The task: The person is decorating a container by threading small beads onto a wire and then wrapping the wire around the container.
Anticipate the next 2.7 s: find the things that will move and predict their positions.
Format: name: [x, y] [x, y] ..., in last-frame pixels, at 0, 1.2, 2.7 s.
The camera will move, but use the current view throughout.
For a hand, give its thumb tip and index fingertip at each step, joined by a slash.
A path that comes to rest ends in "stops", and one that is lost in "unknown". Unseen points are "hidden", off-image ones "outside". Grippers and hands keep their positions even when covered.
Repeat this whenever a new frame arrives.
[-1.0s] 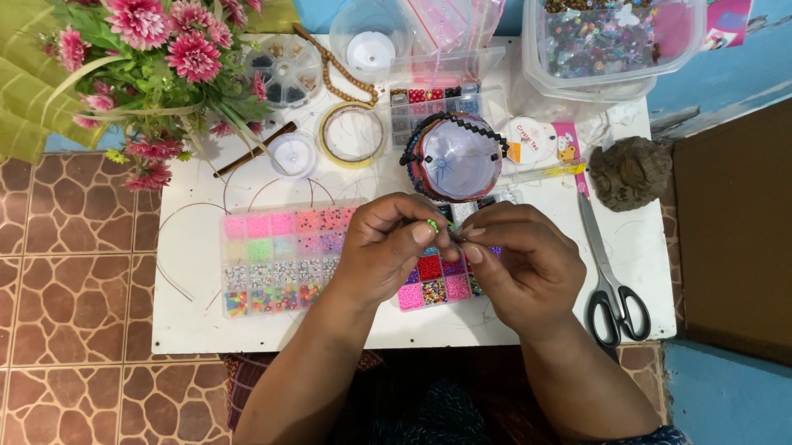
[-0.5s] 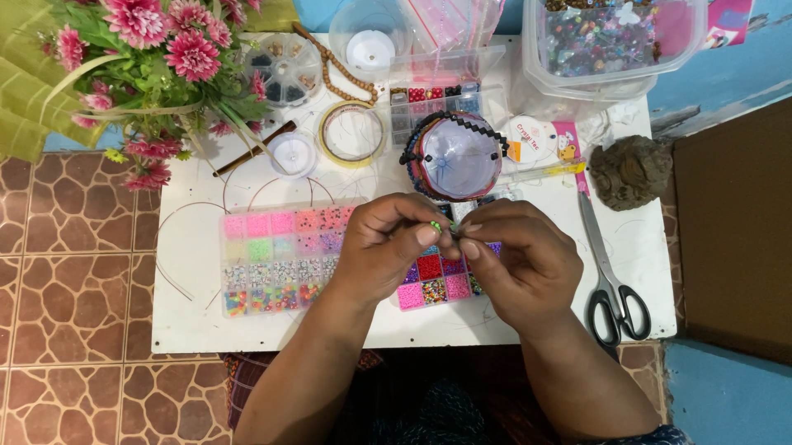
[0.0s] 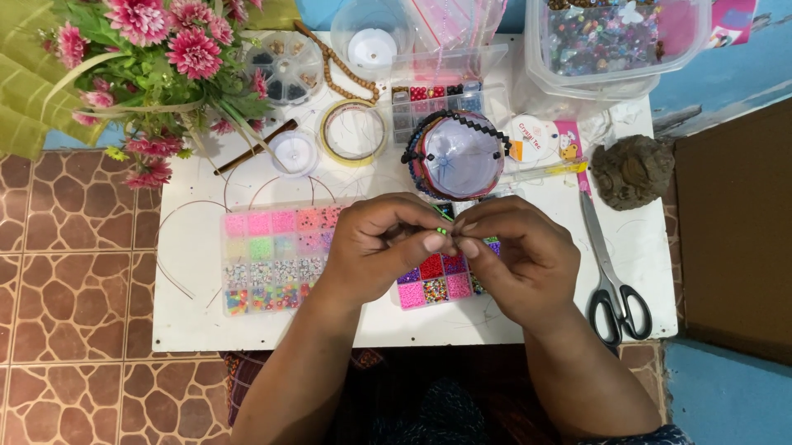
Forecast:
left hand: [445, 244]/[446, 232] [442, 234]/[442, 223] [425, 223]/[436, 219]

